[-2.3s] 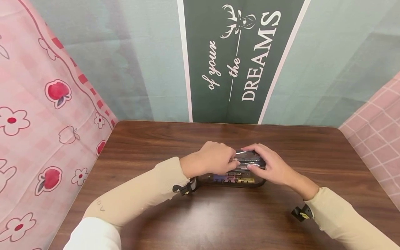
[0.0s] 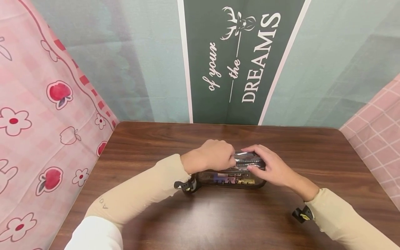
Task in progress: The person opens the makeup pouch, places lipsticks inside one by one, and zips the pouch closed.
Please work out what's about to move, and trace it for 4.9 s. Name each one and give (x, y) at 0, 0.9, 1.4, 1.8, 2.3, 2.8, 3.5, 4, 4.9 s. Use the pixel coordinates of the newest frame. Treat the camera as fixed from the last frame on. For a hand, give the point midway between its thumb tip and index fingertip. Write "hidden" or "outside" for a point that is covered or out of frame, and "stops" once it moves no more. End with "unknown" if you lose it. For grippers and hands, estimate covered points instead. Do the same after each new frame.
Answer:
left hand: (234, 163) (228, 158) (221, 156) (211, 157) (199, 157) (194, 159) (191, 166) (195, 171) (195, 171)

